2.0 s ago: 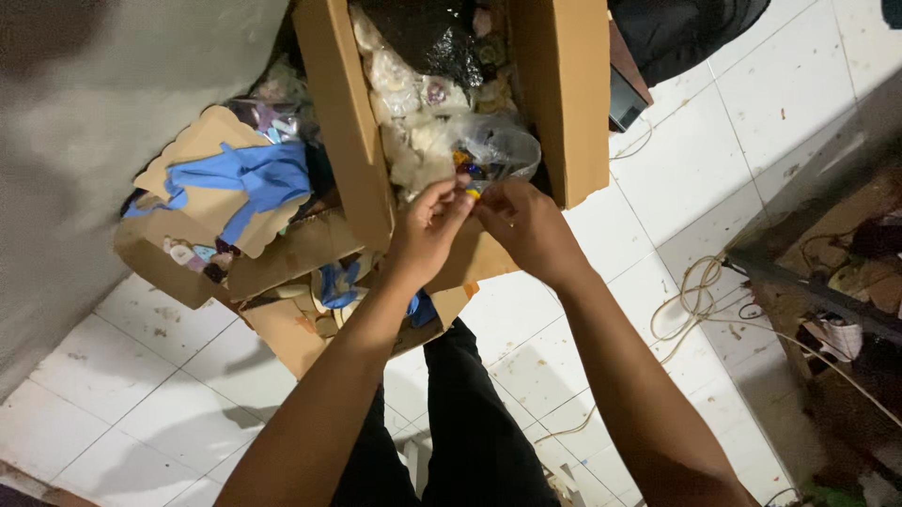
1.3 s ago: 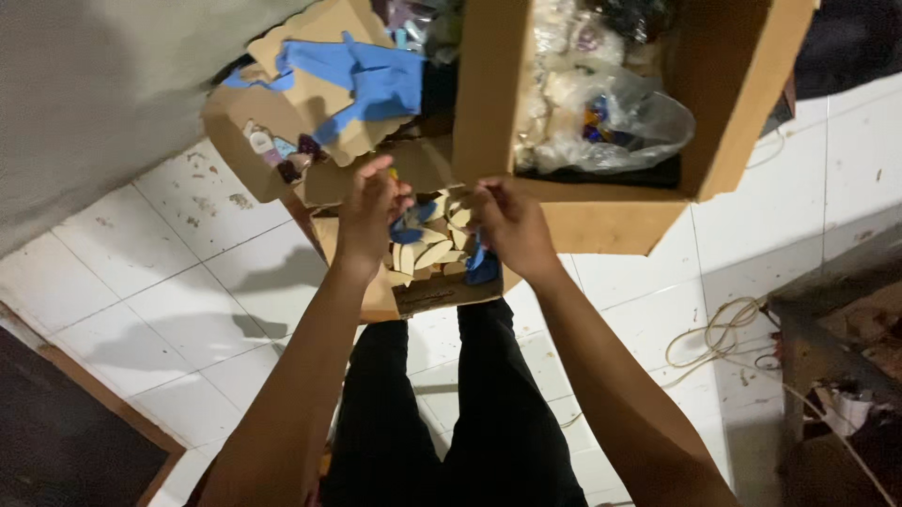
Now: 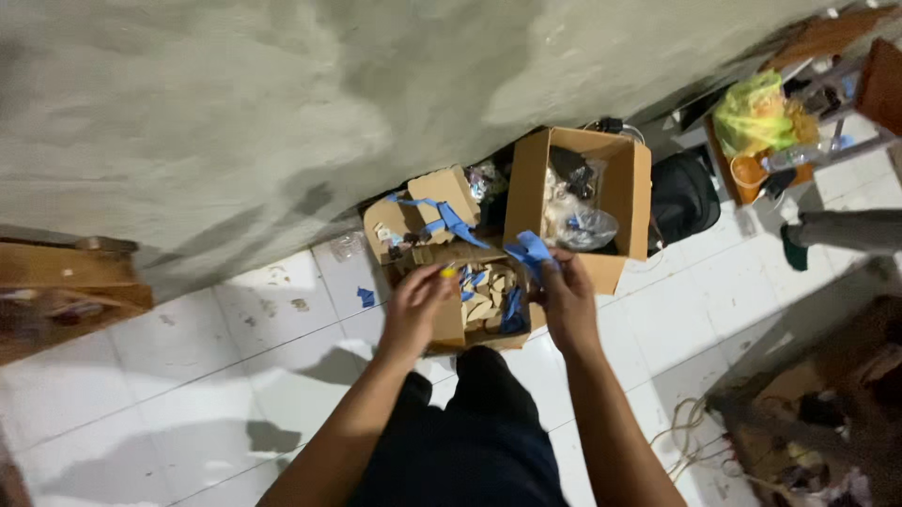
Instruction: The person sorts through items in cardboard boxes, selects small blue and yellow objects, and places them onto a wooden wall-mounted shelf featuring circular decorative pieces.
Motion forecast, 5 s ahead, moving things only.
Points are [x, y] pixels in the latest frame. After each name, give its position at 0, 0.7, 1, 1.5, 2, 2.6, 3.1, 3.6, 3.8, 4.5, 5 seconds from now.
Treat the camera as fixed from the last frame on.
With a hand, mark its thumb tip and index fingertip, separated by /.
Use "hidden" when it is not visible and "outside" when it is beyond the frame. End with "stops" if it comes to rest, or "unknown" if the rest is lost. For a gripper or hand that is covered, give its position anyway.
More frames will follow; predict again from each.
small blue, yellow and red resin piece: [447, 272] [621, 271] [778, 271] hidden hidden [760, 312] [789, 295] [821, 277] hidden hidden hidden
blue cloth scrap: [530, 253] [688, 253] [734, 226] [726, 229] [739, 258] [716, 271] [735, 268] [819, 236] [764, 235] [692, 261] [584, 280]
left hand: [447, 285]/[443, 268] [752, 322]/[745, 311] [780, 301]/[770, 267] [761, 303]/[729, 266] [767, 312]/[756, 283] [769, 340]/[746, 297] [773, 329]/[754, 290] [826, 306]/[789, 262] [811, 301]/[803, 257] [783, 322]/[801, 304] [660, 387]/[703, 355]
right hand: [545, 260]/[543, 259] [739, 305]/[758, 284] [812, 270]/[824, 237] [825, 283]/[809, 252] [828, 294]/[816, 246] [818, 300]/[778, 285] [815, 317]/[816, 276] outside [879, 283]/[873, 221] [775, 291]/[788, 267] [647, 323]/[654, 300]

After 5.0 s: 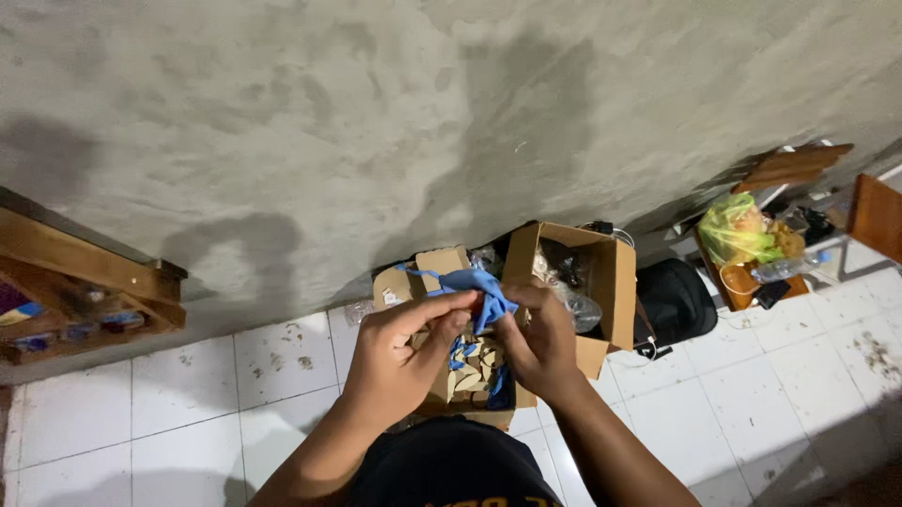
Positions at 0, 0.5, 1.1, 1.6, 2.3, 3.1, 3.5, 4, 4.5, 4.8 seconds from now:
small blue, yellow and red resin piece: hidden hidden hidden hidden hidden hidden [365, 345] [469, 304] [548, 274] [545, 262]
blue cloth scrap: [479, 293] [440, 303] [426, 309] [416, 319] [438, 312] [431, 309] [482, 297] [481, 305] [513, 277] [505, 271]
left hand: [456, 315]/[477, 294] [343, 319]/[360, 304] [292, 355]/[300, 334] [263, 372]/[273, 362] [301, 380]/[311, 351] [319, 369]/[330, 354] [340, 350]/[358, 331] [462, 335]/[466, 331] [546, 288]/[553, 280] [539, 275]/[544, 269]
right hand: [500, 313]/[502, 296] [388, 320]/[394, 299] [312, 344]/[322, 331] [302, 360]/[312, 344] [344, 352]/[354, 341] [332, 363]/[350, 328] [435, 339]/[419, 327] [496, 324]/[483, 300] [561, 270]/[544, 266] [562, 263]/[546, 263]

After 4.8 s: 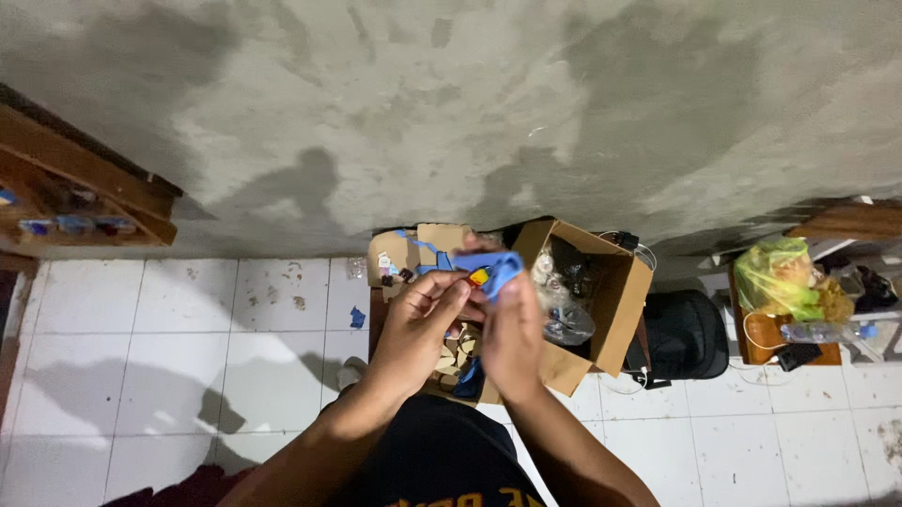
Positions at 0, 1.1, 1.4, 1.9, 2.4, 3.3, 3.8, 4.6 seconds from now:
small blue, yellow and red resin piece: [478, 277] [349, 304] [185, 320] outside outside outside outside hidden
blue cloth scrap: [492, 266] [444, 273] stops
left hand: [465, 291]/[477, 284] [332, 315]/[343, 303] [168, 328]/[197, 323] outside outside outside outside outside
right hand: [500, 282]/[483, 278] [374, 264]/[354, 268] [182, 327]/[169, 311] outside outside outside outside outside

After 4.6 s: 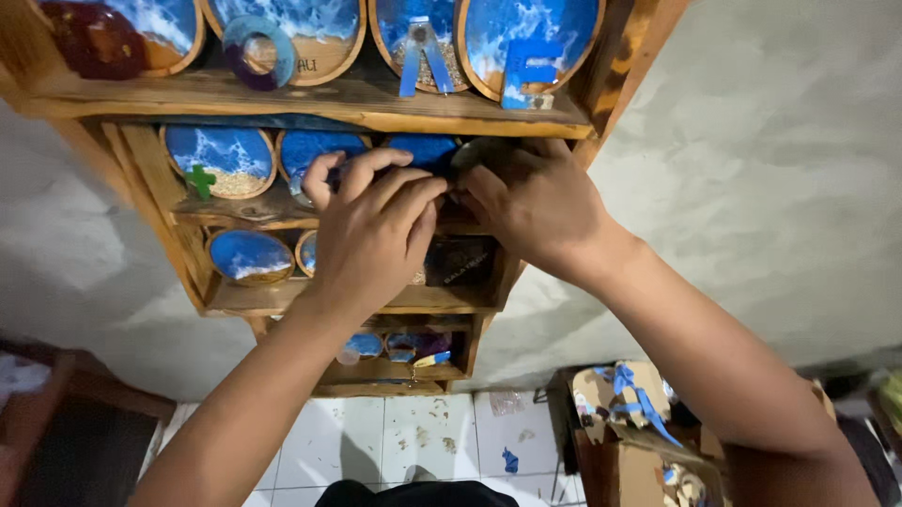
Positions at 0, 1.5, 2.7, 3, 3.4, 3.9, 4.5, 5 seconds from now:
small blue, yellow and red resin piece: hidden [483, 215] hidden hidden hidden hidden hidden [505, 185]
left hand: [427, 193]/[442, 188] [477, 223]/[463, 218] [468, 239]/[464, 216] [469, 240]/[461, 218] [467, 235]/[459, 217] [461, 225]/[461, 217] [460, 212]/[474, 189] [504, 199]/[510, 172]
right hand: [461, 181]/[481, 190] [497, 274]/[503, 257] [477, 273]/[477, 254] [476, 268]/[474, 254] [481, 261]/[485, 249] [493, 227]/[498, 219] [488, 214]/[493, 208] [507, 207]/[514, 195]

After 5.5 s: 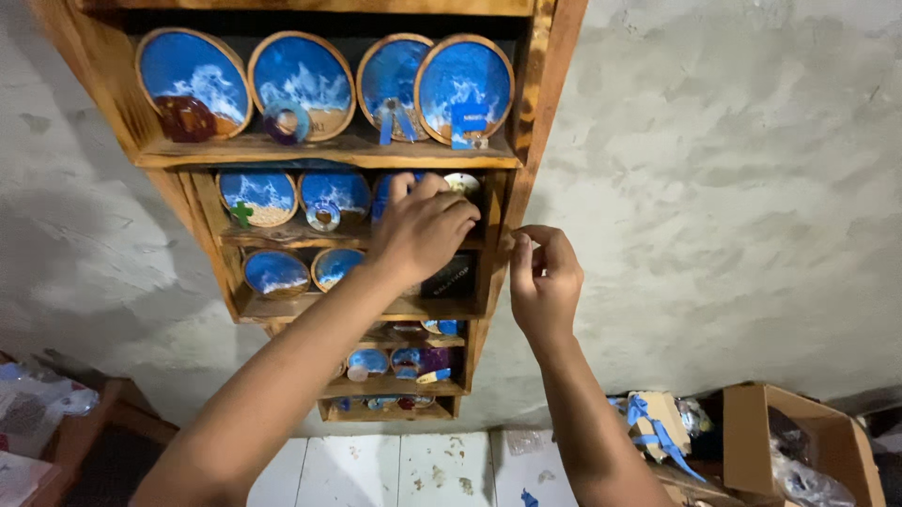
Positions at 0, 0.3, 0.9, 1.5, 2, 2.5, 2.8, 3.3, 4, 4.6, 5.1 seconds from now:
left hand: [474, 221]/[467, 219] [472, 203]/[461, 211] [473, 209]/[459, 215] [352, 450]/[352, 452] outside outside outside outside [749, 465]/[731, 464] [858, 486]/[857, 487] [860, 505]/[819, 487]
right hand: [529, 236]/[516, 234] [533, 245]/[521, 247] [532, 257]/[521, 263] [481, 423]/[476, 434] outside outside outside outside outside [848, 482]/[843, 490] outside

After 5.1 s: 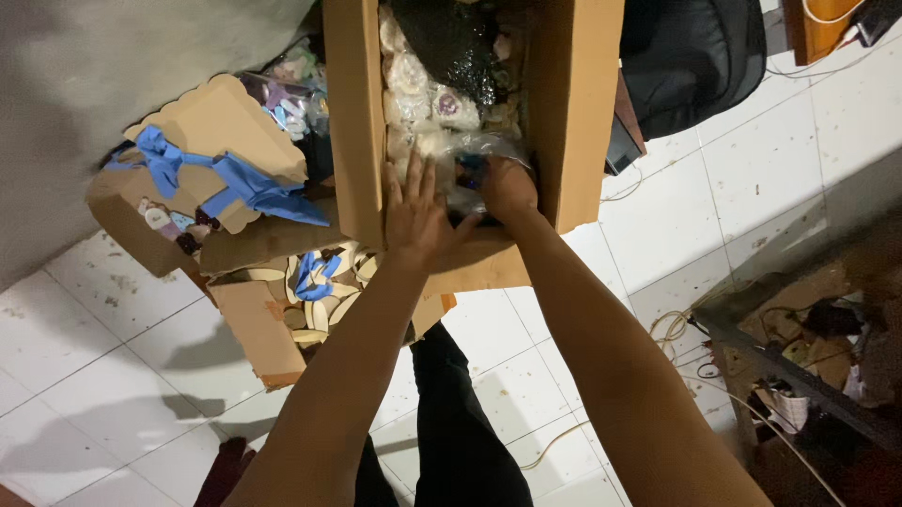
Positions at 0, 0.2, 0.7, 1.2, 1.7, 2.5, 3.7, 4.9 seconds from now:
left hand: [481, 217]/[439, 190] [477, 214]/[438, 203] [464, 211]/[440, 204] [458, 209]/[436, 198] [450, 207]/[431, 193] [451, 209]/[439, 193] [453, 209]/[442, 191] [263, 275]/[245, 230]
right hand: [486, 178]/[496, 182] [468, 172]/[481, 175] [458, 154]/[469, 167] [489, 175]/[498, 162] [450, 177]/[466, 178] [508, 185]/[514, 187] [480, 173]/[491, 166] [299, 253]/[306, 250]

